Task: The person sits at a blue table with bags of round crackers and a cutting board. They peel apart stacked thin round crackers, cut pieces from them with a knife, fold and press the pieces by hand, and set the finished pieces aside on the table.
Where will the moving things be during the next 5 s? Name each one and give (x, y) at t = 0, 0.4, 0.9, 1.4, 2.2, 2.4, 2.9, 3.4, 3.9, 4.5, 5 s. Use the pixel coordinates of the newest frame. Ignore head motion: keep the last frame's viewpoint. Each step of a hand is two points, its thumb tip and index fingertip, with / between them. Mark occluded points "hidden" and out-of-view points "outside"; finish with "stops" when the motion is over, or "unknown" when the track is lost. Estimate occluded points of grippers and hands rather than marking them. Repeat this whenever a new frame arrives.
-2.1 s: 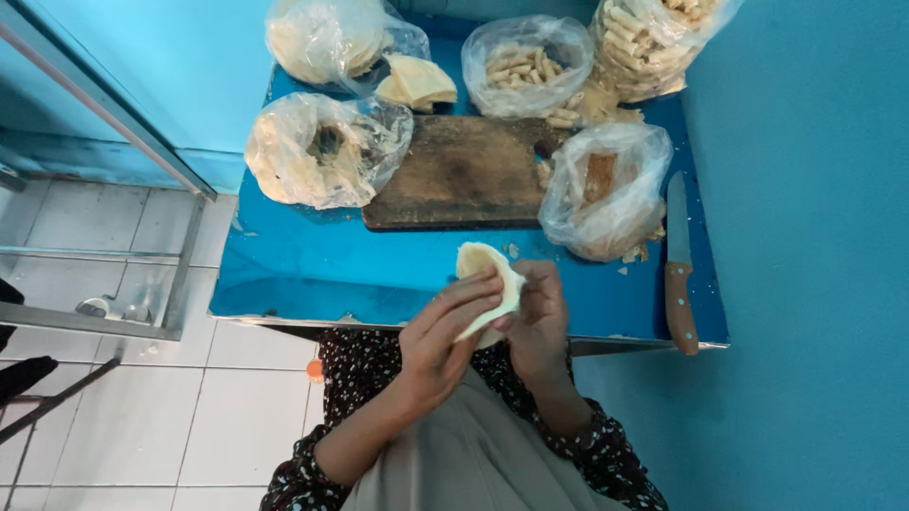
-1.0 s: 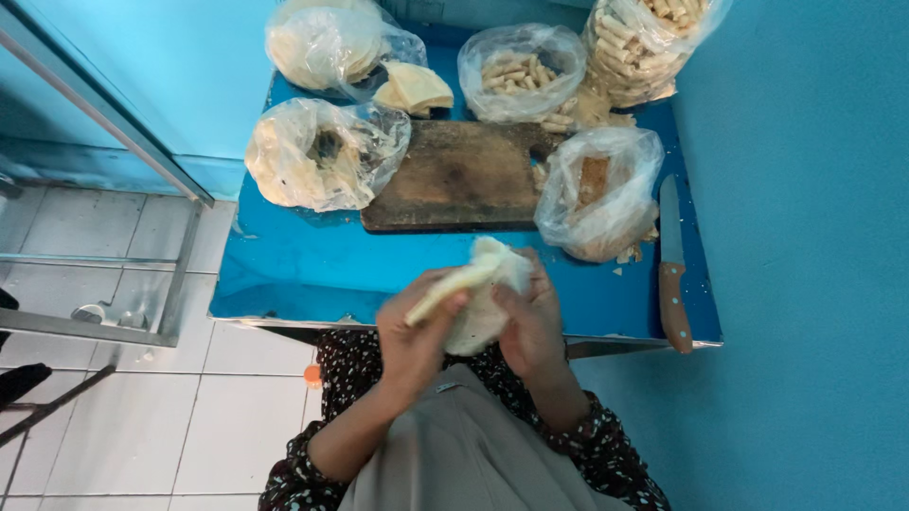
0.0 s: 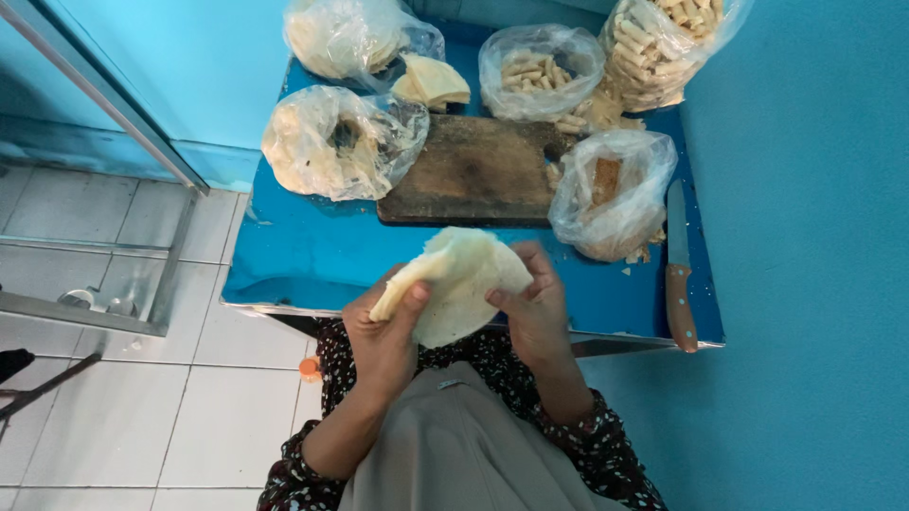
stack of thin round wrappers: (443, 281) (431, 279) (405, 272) (406, 256) (446, 235) (428, 230) (300, 226) (329, 235) (337, 233) stops
thin round wrapper with small holes: hidden hidden (481, 297) (455, 318) (493, 305) (489, 309) (561, 314) (540, 84) (474, 156) stops
left hand: (423, 291)/(428, 276) (388, 267)/(403, 251) (346, 268)/(373, 237) (361, 239)/(392, 213) (378, 213)/(446, 189) (350, 210)/(409, 175) (233, 215)/(280, 180) (268, 219)/(303, 193) (275, 219)/(309, 195) (278, 223)/(312, 201) (281, 225)/(306, 201)
right hand: (488, 290)/(505, 249) (515, 290)/(503, 266) (525, 295)/(515, 272) (481, 339)/(459, 279) (508, 334)/(494, 269) (509, 335)/(494, 270) (567, 328)/(549, 291) (543, 127)/(536, 106) (528, 181)/(534, 165) (551, 239)/(557, 195) (546, 185)/(553, 168)

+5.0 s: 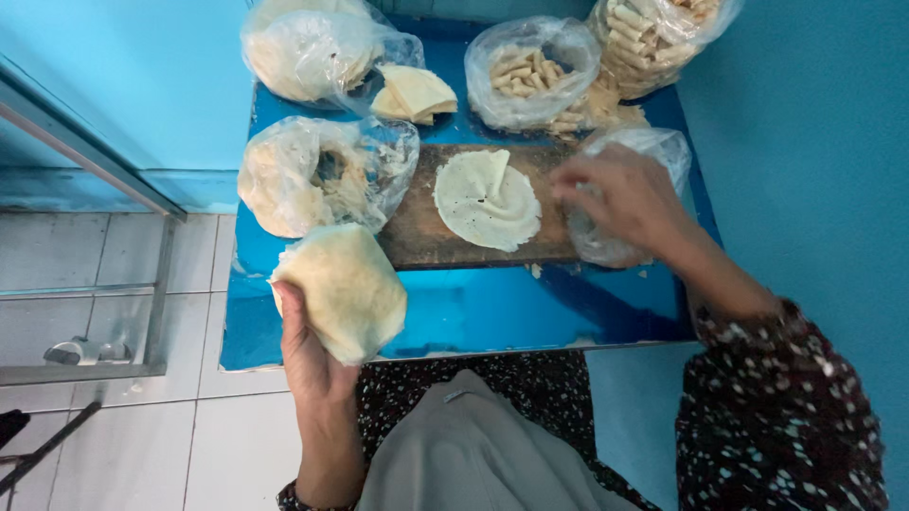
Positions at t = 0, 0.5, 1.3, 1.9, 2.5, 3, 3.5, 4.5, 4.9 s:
stack of thin round wrappers: (342, 291) (344, 287) (346, 288) (347, 286) (390, 316) (380, 313) (366, 319) (443, 272) (445, 272)
wooden-handled knife: hidden hidden (705, 268) (710, 263) (707, 219) (698, 221) stops
left hand: (275, 291)/(298, 253) (277, 285)/(306, 249) (278, 284)/(310, 247) (282, 283)/(309, 247) (321, 310)/(358, 270) (312, 309)/(349, 269) (300, 313)/(338, 276) (388, 290)/(438, 251) (419, 292)/(449, 261)
right hand: (557, 204)/(561, 183) (544, 187)/(556, 168) (427, 218)/(435, 197) (685, 270)/(734, 247) (708, 251)/(726, 226) (639, 260)/(650, 242) (489, 247)/(476, 223) (454, 320)/(455, 295) (462, 317)/(464, 301)

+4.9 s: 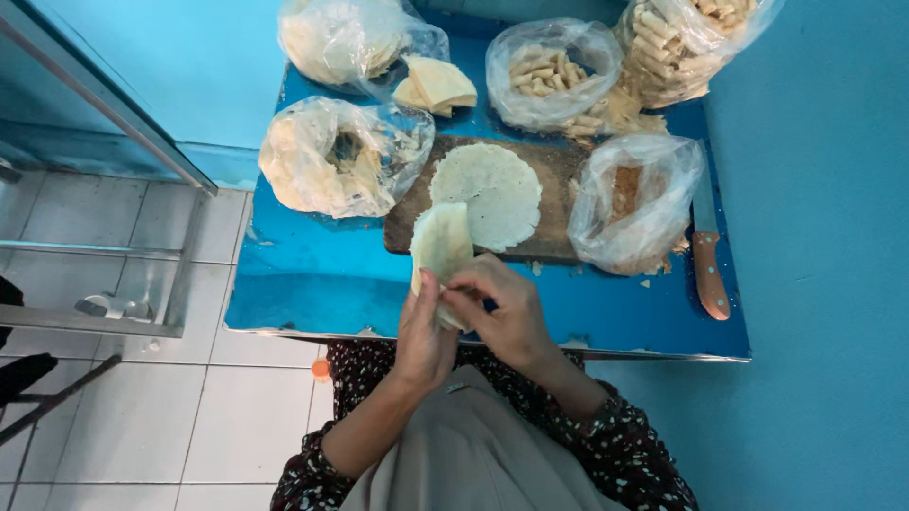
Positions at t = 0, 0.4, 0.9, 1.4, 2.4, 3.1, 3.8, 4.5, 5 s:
stack of thin round wrappers: (442, 255) (457, 270) (476, 280) (468, 286) (456, 303) (437, 304) (341, 287) (335, 272) (341, 271)
thin round wrapper: hidden hidden hidden hidden hidden (494, 283) (563, 285) (539, 90) (485, 188)
left hand: (414, 273)/(448, 247) (450, 283)/(463, 250) (455, 291)/(469, 253) (431, 280)/(462, 260) (427, 324)/(444, 271) (437, 301)/(435, 277) (287, 281)/(296, 259) (298, 265)/(305, 252) (309, 266)/(315, 256)
right hand: (452, 300)/(456, 286) (477, 298)/(482, 283) (529, 283)/(505, 262) (528, 272)/(505, 243) (491, 294)/(497, 271) (505, 283)/(500, 252) (615, 273)/(591, 240) (538, 131)/(532, 133) (494, 236)/(476, 220)

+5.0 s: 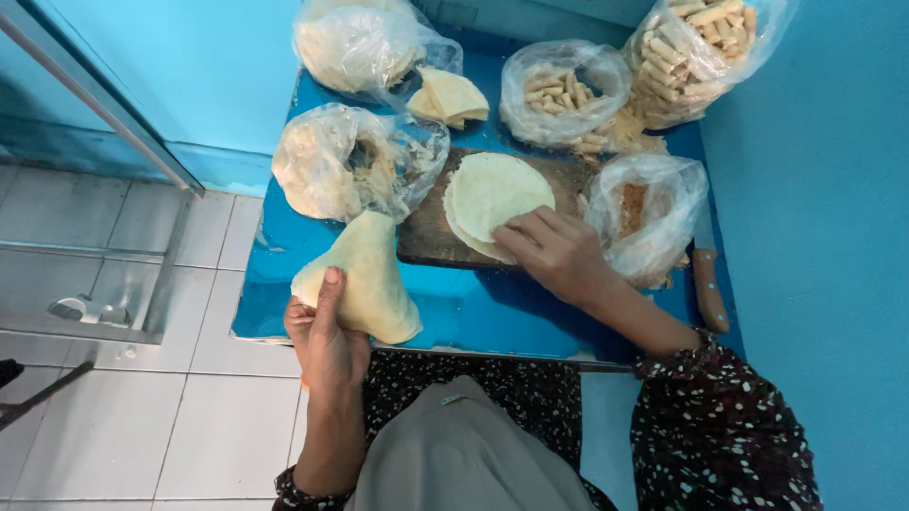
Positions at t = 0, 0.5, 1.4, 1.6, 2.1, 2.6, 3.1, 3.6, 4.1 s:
stack of thin round wrappers: (362, 280) (367, 276) (371, 280) (384, 284) (466, 276) (485, 288) (511, 293) (532, 322) (518, 318)
left hand: (331, 274)/(335, 263) (337, 273)/(340, 262) (334, 273)/(341, 266) (336, 287)/(360, 278) (424, 297)/(464, 282) (444, 308)/(479, 297) (511, 340)/(510, 336) (512, 336)/(519, 334) (495, 329)/(501, 320)
right hand: (515, 248)/(500, 232) (505, 247)/(500, 240) (550, 209)/(552, 187) (550, 206)/(555, 184) (479, 311)/(479, 294) (504, 335)/(510, 325) (521, 357)/(543, 326) (568, 320)/(566, 322) (532, 358)/(540, 345)

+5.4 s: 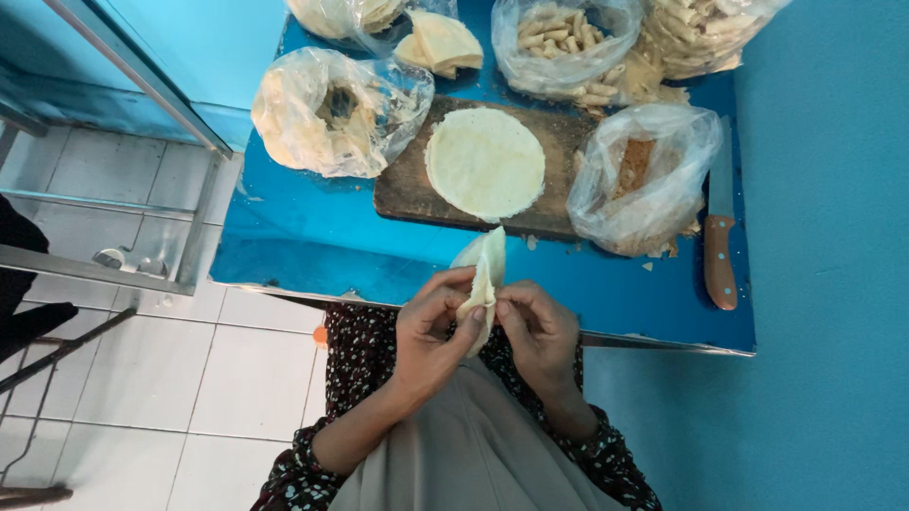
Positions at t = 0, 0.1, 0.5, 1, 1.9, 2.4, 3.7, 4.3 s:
stack of thin round wrappers: (481, 284) (482, 284) (480, 286) (484, 284) (485, 293) (439, 291) (336, 240) (336, 240)
thin round wrapper layers: hidden hidden hidden hidden hidden (556, 294) (486, 228) (455, 322)
left hand: (479, 311)/(481, 310) (478, 312)/(481, 311) (474, 313)/(474, 312) (484, 321)/(478, 311) (407, 288)/(407, 295) (353, 273)/(364, 281) (445, 223)/(441, 185) (401, 232)/(512, 226)
right hand: (502, 301)/(497, 299) (499, 305)/(497, 301) (500, 305)/(493, 302) (489, 320)/(491, 305) (568, 278)/(553, 265) (645, 301)/(636, 287) (507, 203)/(513, 193) (467, 303)/(462, 283)

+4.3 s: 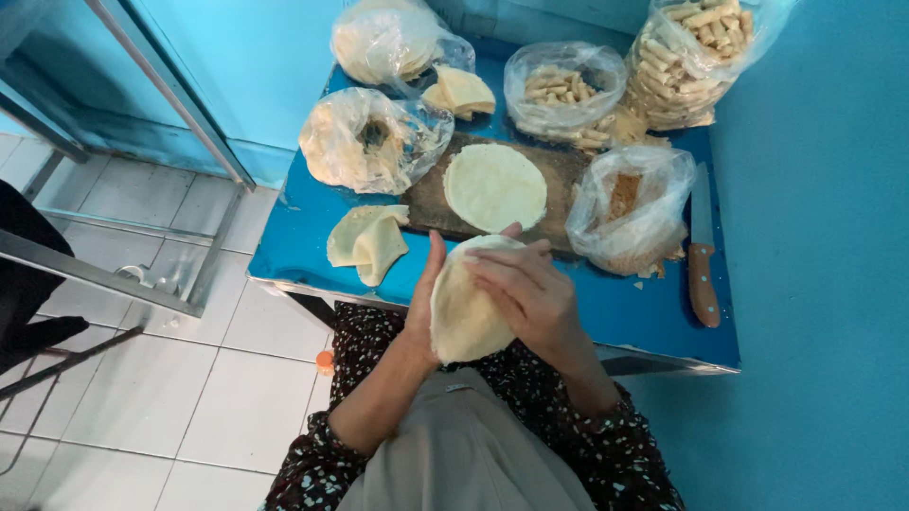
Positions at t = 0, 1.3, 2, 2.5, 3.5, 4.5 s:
thin round wrapper layers: (472, 301) (482, 293) (493, 300) (503, 308) (517, 319) (485, 316)
left hand: (429, 226)/(522, 224) (446, 291)/(492, 226) (479, 297)/(485, 302) (490, 313)/(489, 304) (487, 314)/(492, 310) (464, 289)/(453, 293)
right hand: (483, 283)/(481, 261) (481, 319)/(480, 311) (483, 329)/(495, 317) (527, 304)/(524, 304) (548, 303)/(553, 297) (534, 302)/(525, 308)

